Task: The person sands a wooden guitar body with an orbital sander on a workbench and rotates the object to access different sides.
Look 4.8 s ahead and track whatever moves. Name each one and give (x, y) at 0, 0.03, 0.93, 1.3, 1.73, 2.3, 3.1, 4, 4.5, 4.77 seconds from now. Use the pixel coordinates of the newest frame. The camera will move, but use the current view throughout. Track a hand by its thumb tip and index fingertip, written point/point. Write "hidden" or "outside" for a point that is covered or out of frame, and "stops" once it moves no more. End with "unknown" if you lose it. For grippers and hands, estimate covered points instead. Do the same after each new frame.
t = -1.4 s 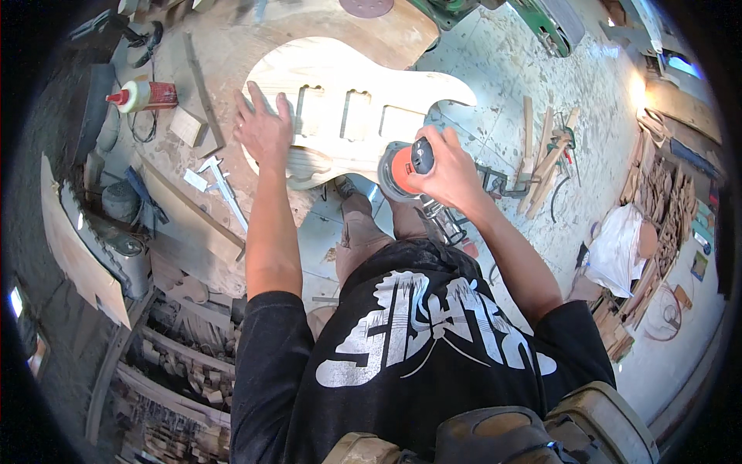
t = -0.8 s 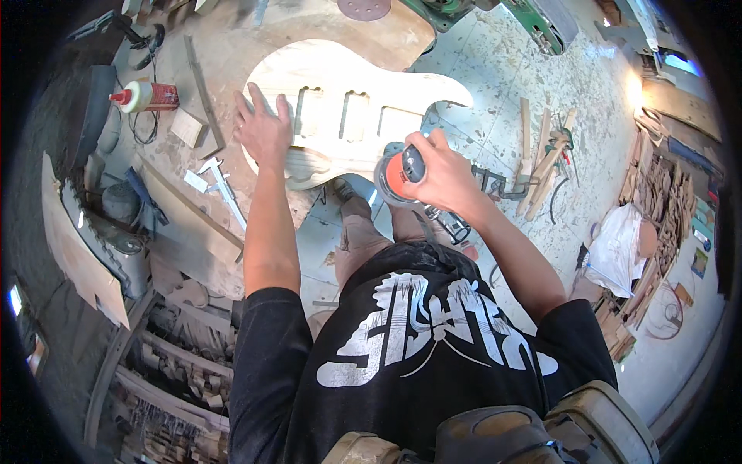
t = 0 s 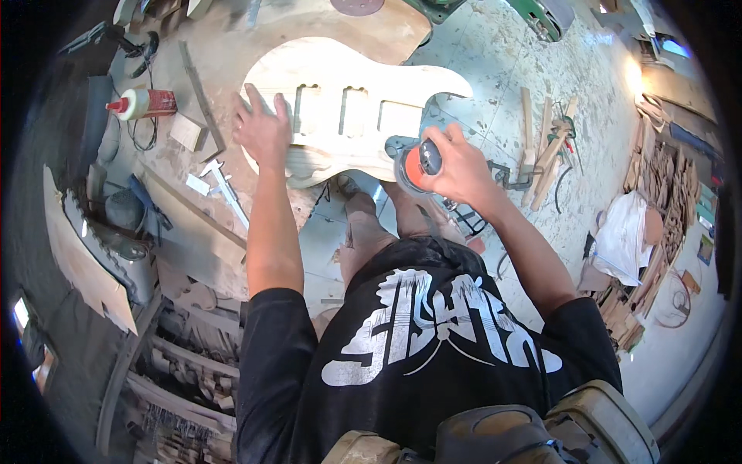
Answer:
unfinished wooden guitar body: (342, 111) (342, 111) (342, 111) (342, 111) (340, 109) (331, 103) (335, 104) (329, 103) stops
orange and black orbital sander: (421, 166) (418, 166) (411, 162) (407, 162) (432, 175) (493, 176) (438, 129) (428, 159) (436, 154) (429, 157)
left hand: (279, 97)/(248, 86) (279, 98)/(248, 87) (281, 96)/(249, 84) (281, 96)/(249, 85) (283, 103)/(243, 93) (285, 125)/(240, 126) (275, 97)/(245, 90) (271, 95)/(240, 89) stops
right hand: (425, 176)/(427, 141) (422, 175)/(424, 140) (414, 170)/(418, 135) (411, 169)/(419, 136) (443, 184)/(451, 147) (501, 184)/(515, 153) (435, 123)/(447, 100) (424, 179)/(449, 155) (432, 174)/(455, 152) (427, 178)/(448, 153)

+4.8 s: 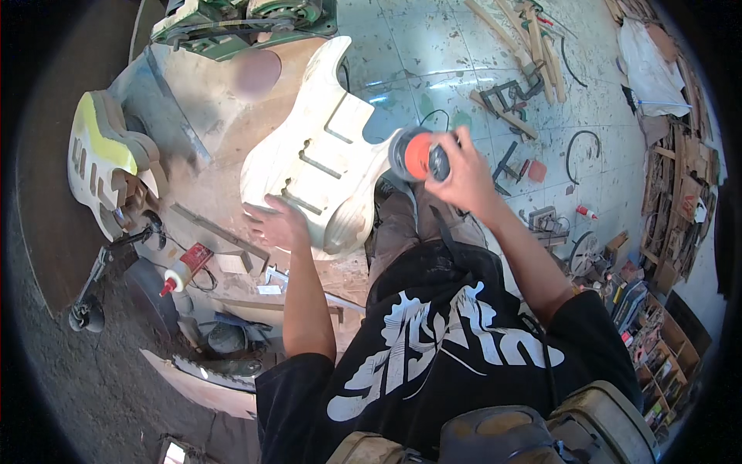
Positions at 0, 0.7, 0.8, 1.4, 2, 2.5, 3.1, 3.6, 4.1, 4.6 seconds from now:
orange and black orbital sander: (420, 157) (425, 152) (428, 142) (421, 144) (439, 125) (417, 148) (401, 165) stops
right hand: (432, 175)/(432, 142) (438, 171)/(435, 139) (442, 157)/(441, 126) (434, 161)/(429, 128) (452, 140)/(450, 105) (425, 174)/(421, 143) (413, 192)/(404, 163) (408, 197)/(397, 167) stops

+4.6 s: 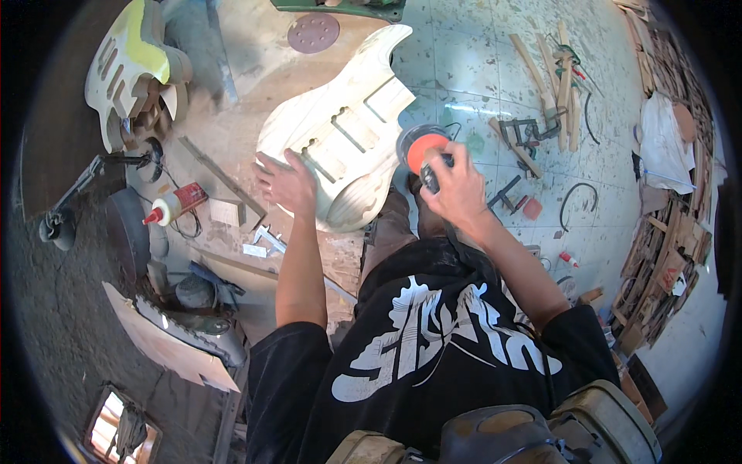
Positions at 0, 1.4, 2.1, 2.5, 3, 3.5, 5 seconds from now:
orange and black orbital sander: (425, 154) (412, 159) (412, 158) (410, 160) (425, 137) (432, 154) (438, 128)
right hand: (424, 189)/(423, 158) (421, 189)/(415, 163) (419, 195)/(410, 167) (418, 196)/(410, 168) (430, 167)/(433, 135) (435, 183)/(435, 151) (444, 137)/(437, 100)

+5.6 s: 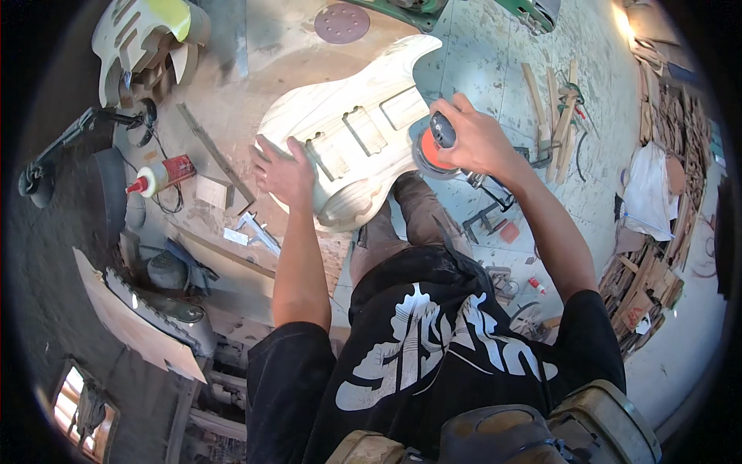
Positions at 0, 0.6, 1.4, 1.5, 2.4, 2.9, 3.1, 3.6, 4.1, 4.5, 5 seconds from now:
unfinished wooden guitar body: (350, 137) (350, 137) (350, 137) (350, 137) (333, 133) (337, 171) (328, 181) (314, 193) (314, 196) (309, 198) (305, 199)
orange and black orbital sander: (437, 144) (436, 140) (535, 194) (537, 200) (549, 181) (544, 158) (534, 140) (529, 139) (530, 142) (527, 143) (514, 148)
left hand: (291, 139)/(258, 137) (292, 139)/(258, 137) (293, 135)/(259, 130) (301, 140)/(268, 131) (379, 139)/(388, 134) (311, 209)/(325, 192) (283, 219)/(296, 199) (264, 238)/(267, 218) (263, 240)/(269, 220) (247, 239)/(256, 216) (241, 227)/(256, 202)
right hand: (439, 144)/(438, 113) (439, 142)/(436, 111) (546, 202)/(568, 175) (551, 211)/(574, 186) (558, 188)/(579, 161) (553, 160)/(566, 134) (546, 144)/(557, 115) (541, 142)/(548, 111) (541, 145)/(548, 114) (538, 145)/(547, 114) (527, 154)/(538, 119)

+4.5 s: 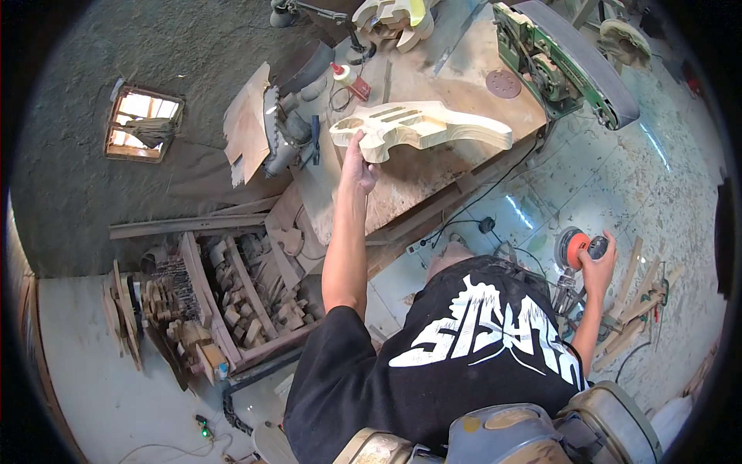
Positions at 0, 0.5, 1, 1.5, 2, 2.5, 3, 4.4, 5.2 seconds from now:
unfinished wooden guitar body: (403, 126) (401, 121) (407, 123) (411, 120) (407, 112) (405, 122) (406, 140) (451, 144) (450, 142)
orange and black orbital sander: (579, 249) (562, 236) (551, 225) (531, 165) (502, 104) (500, 101) (510, 100) stops
left hand: (360, 128)/(374, 130) (364, 118)/(381, 120) (359, 120)/(376, 122) (347, 121)/(362, 120) (334, 120)/(348, 126) (341, 147)/(357, 148) (379, 171)/(391, 169) (445, 209)/(431, 202) (457, 210)/(442, 180)
right hand: (585, 251)/(607, 230) (567, 241)/(591, 218) (553, 230)/(577, 206) (535, 173)/(547, 145) (502, 114)/(500, 84) (506, 106)/(503, 78) (474, 150)/(471, 166) (501, 175)/(513, 179) (504, 180)/(514, 180)

